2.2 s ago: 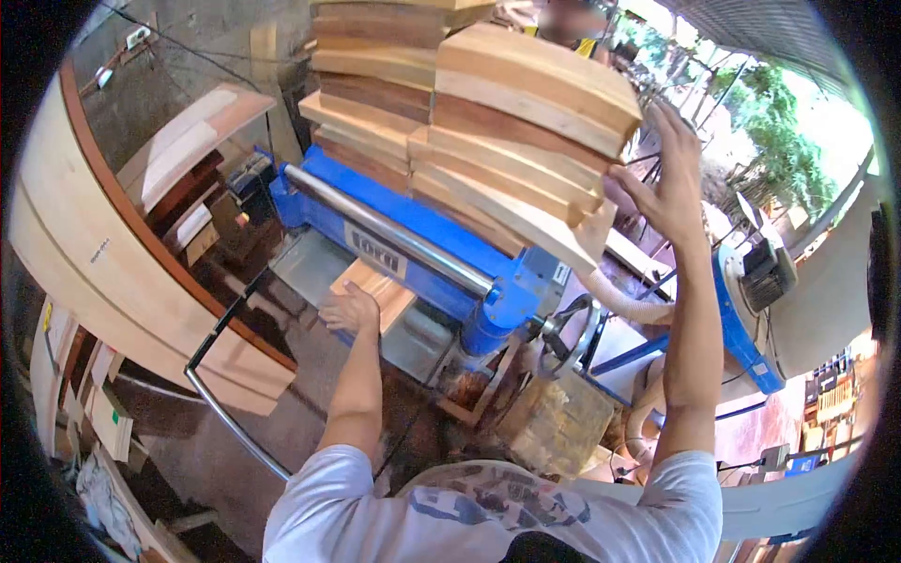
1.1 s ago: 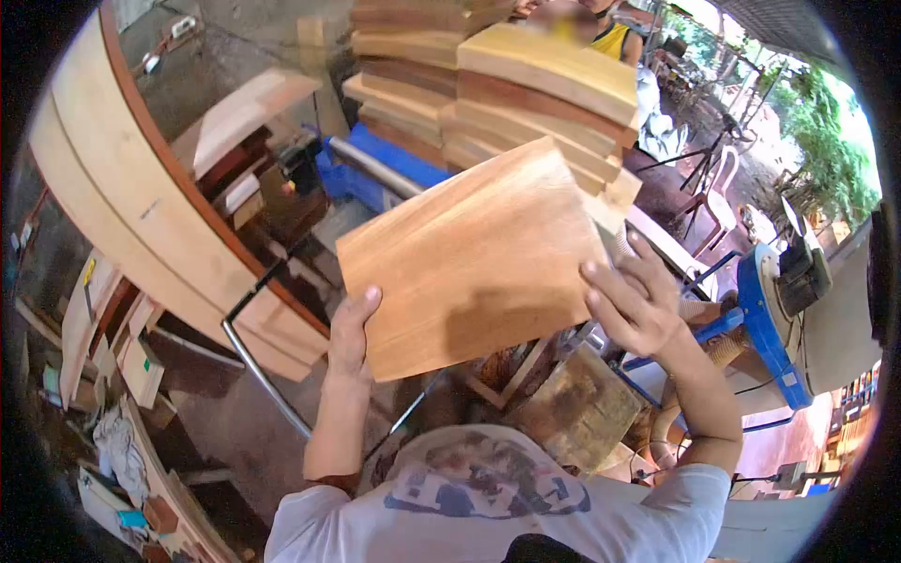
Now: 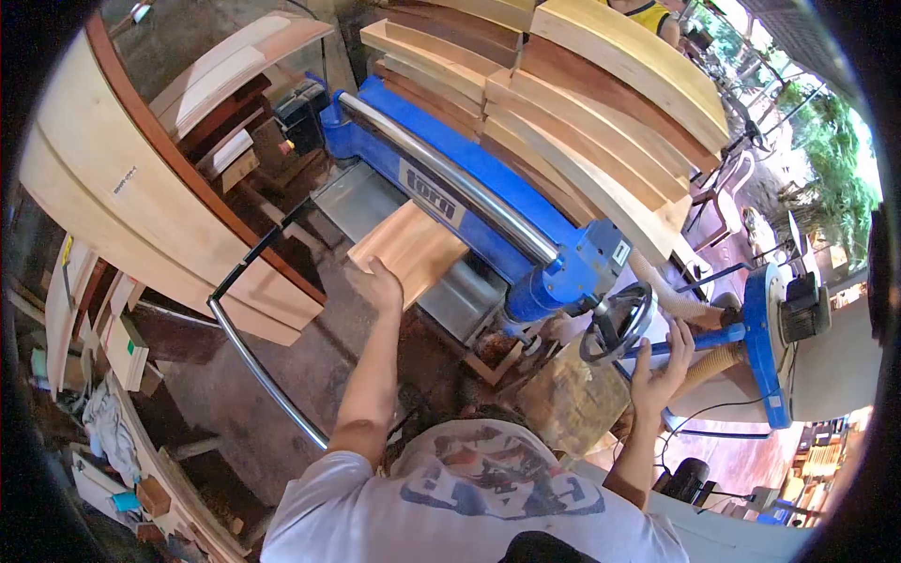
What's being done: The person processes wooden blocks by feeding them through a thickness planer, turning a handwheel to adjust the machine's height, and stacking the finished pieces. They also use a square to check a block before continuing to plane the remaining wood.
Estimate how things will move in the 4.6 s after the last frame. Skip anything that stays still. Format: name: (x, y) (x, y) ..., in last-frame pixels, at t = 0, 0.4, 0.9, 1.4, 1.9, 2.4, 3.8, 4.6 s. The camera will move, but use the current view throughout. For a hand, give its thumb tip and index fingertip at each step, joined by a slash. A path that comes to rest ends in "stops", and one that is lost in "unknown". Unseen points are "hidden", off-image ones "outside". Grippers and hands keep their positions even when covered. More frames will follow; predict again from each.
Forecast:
wide honey-colored wooden block: (410, 252) (415, 244) (423, 238) (437, 244) hidden hidden hidden hidden
yellow wooden block: (633, 68) (633, 68) (625, 51) (634, 94) (432, 281) (298, 307) (390, 241) (407, 229)
light wooden block with brown edge: (617, 101) (617, 101) (617, 101) (617, 101) (617, 101) (617, 101) (617, 101) (629, 78)
left hand: (371, 256)/(345, 266) (386, 243)/(354, 256) (400, 230)/(367, 245) (373, 255)/(384, 249) (350, 333)/(357, 304) (254, 354)/(269, 338) (361, 249)/(335, 255) (396, 224)/(360, 234)
right hand: (650, 343)/(673, 322) (717, 251)/(743, 231) (683, 144)/(699, 83) (710, 192)/(727, 147) (629, 351)/(642, 322) (656, 328)/(691, 292) (701, 421)/(724, 412) (689, 168)/(720, 106)

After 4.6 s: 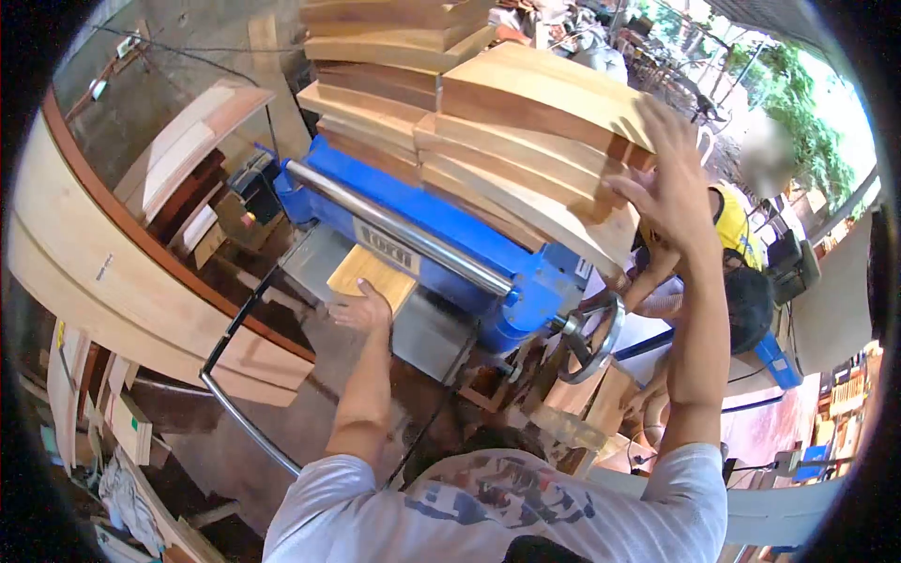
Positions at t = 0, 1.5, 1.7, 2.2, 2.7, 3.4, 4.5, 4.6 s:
light wooden block with brown edge: (549, 96) (424, 377) (379, 386) (377, 306) (384, 292) (394, 293) hidden hidden
pale yellow-streaked wooden block: (524, 145) (524, 145) (524, 145) (524, 145) (524, 145) (554, 109) (427, 264) (374, 327)
left hand: (360, 280)/(328, 295) (339, 428)/(350, 401) (334, 423)/(343, 412) (355, 323)/(335, 325) (369, 301)/(336, 310) (401, 331)/(368, 334) (393, 331)/(373, 296) (321, 386)/(316, 353)
right hand: (621, 175)/(641, 102) (515, 376)/(500, 340) (459, 370)/(460, 345) (504, 405)/(506, 381) (612, 292)/(633, 254) (611, 171)/(625, 149) (585, 364)/(581, 322) (597, 359)/(596, 325)

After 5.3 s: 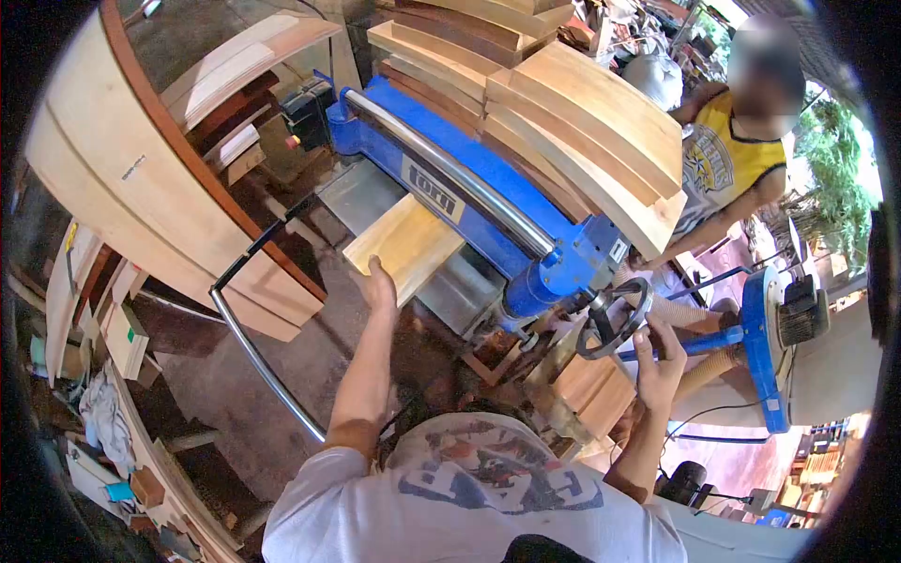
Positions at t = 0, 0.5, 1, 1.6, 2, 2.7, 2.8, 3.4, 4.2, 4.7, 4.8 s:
pale yellow-streaked wooden block: (404, 249) (410, 233) (415, 225) (416, 236) hidden hidden hidden hidden hidden hidden hidden
long knotty yellow wooden block: hidden hidden outside outside (471, 271) (332, 326) (346, 317) (393, 260) (392, 226) (403, 237) (409, 245)
left hand: (373, 256)/(350, 266) (383, 236)/(351, 246) (400, 219)/(365, 229) (279, 191)/(334, 173) (336, 216)/(367, 203) (304, 351)/(301, 345) (315, 339)/(311, 334) (359, 272)/(348, 277) (376, 258)/(360, 261) (377, 252)/(367, 257) (379, 261)/(367, 266)
right hand: (638, 335)/(647, 315) (691, 252)/(699, 235) outside (643, 43)/outside (647, 289)/(657, 297) (472, 367)/(471, 334) (480, 374)/(481, 343) (492, 369)/(497, 344) (536, 9)/outside outside outside

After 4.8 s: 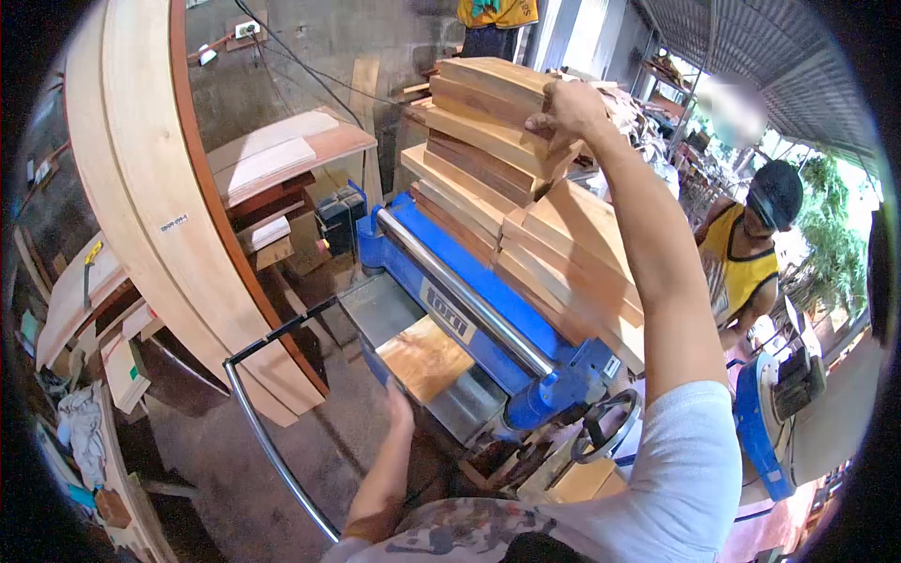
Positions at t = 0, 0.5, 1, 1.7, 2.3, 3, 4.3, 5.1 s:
wide knotty wooden block: (500, 80) (491, 170) (361, 446) (393, 398) (416, 371) (430, 350) (438, 383) (438, 383)
tan grained wooden block: (489, 104) (489, 104) (489, 104) (489, 104) (489, 104) (489, 104) (471, 307) (389, 445)
left hand: (395, 370)/(381, 373) (312, 399)/(343, 382) (309, 439)/(320, 412) (350, 390)/(357, 384) (380, 368)/(351, 375) (398, 349)/(365, 352) (373, 378)/(348, 385) (316, 443)/(332, 439)
right hand: (535, 120)/(556, 104) (591, 214)/(584, 182) (481, 398)/(463, 384) (508, 485)/(513, 466) (508, 456)/(513, 437) (554, 163)/(570, 105) (520, 373)/(547, 342) (469, 468)/(456, 455)

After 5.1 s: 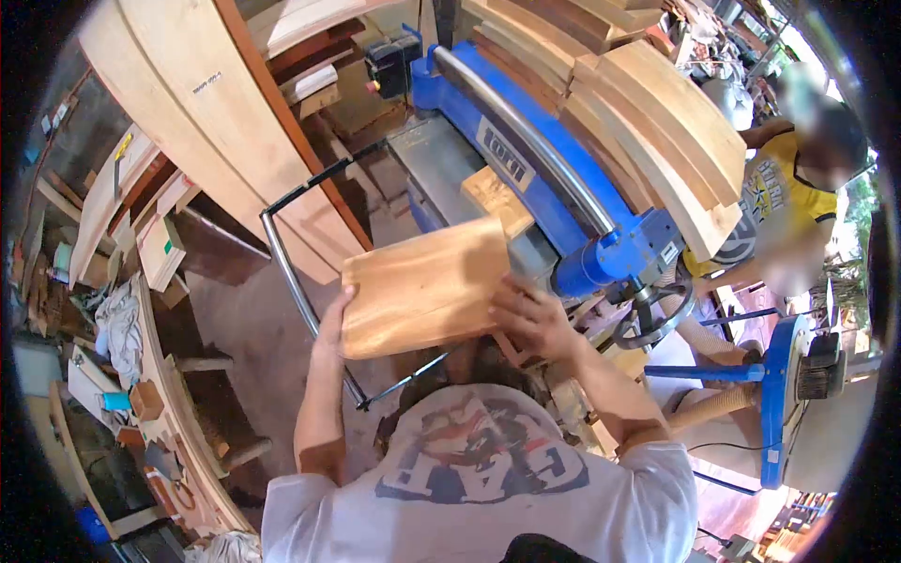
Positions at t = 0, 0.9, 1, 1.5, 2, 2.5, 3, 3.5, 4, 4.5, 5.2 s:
tan grained wooden block: (425, 287) (456, 230) (457, 228) (467, 219) (479, 207) (497, 194) (500, 196) (511, 193) (511, 193) hidden hidden
golden yellow wooden block: outside outside outside outside outside outside outside outside outside outside (419, 279)
left hand: (346, 284)/(366, 283) (407, 237)/(414, 237) (408, 232)/(416, 234) (414, 218)/(411, 219) (443, 202)/(419, 199) (460, 187)/(429, 187) (471, 186)/(436, 191) (398, 304)/(379, 300) (383, 304)/(365, 292) (364, 315)/(360, 304) (340, 327)/(350, 307)
right hand: (509, 324)/(498, 305) (589, 342)/(599, 328) (622, 340)/(634, 328) (656, 308)/(683, 294) (654, 306)/(678, 292) (656, 304)/(680, 287) (725, 220)/(765, 202) outside (562, 5)/outside outside (511, 286)/(482, 284)

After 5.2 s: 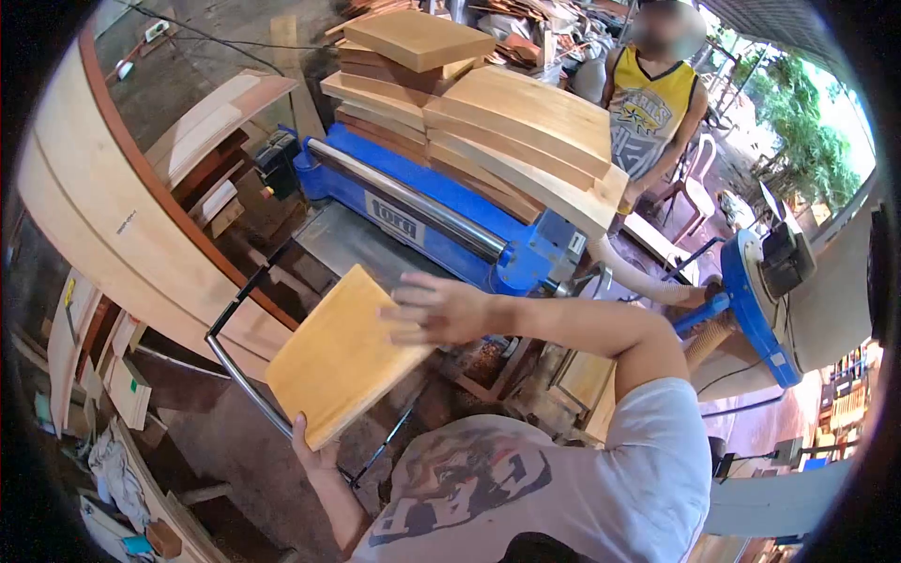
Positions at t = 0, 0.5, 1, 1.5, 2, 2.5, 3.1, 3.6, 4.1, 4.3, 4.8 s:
golden yellow wooden block: (349, 355) (360, 315) (377, 289) (391, 263) (395, 250) (401, 255) (401, 255) (401, 255) hidden hidden hidden
tan wooden block with dark edge: (418, 38) (418, 38) (418, 38) (418, 38) (418, 38) (418, 38) (352, 104) (341, 360) (368, 308) (386, 288) (402, 281)
left hand: (298, 417)/(303, 398) (340, 357)/(340, 349) (342, 308)/(340, 307) (367, 274)/(348, 291) (373, 260)/(352, 281) (362, 296)/(343, 309) (279, 377)/(299, 360) (304, 408)/(305, 392) (339, 337)/(337, 329) (355, 306)/(356, 306) (359, 291)/(365, 296)
right hand: (420, 333)/(391, 341) (576, 311)/(585, 288) (592, 301)/(605, 282) (592, 293)/(604, 274) (618, 237)/(632, 216) (467, 98)/(465, 43) (455, 134)/(418, 112) (429, 322)/(401, 322) (504, 360)/(499, 337) (526, 351)/(526, 331) (551, 317)/(555, 302)

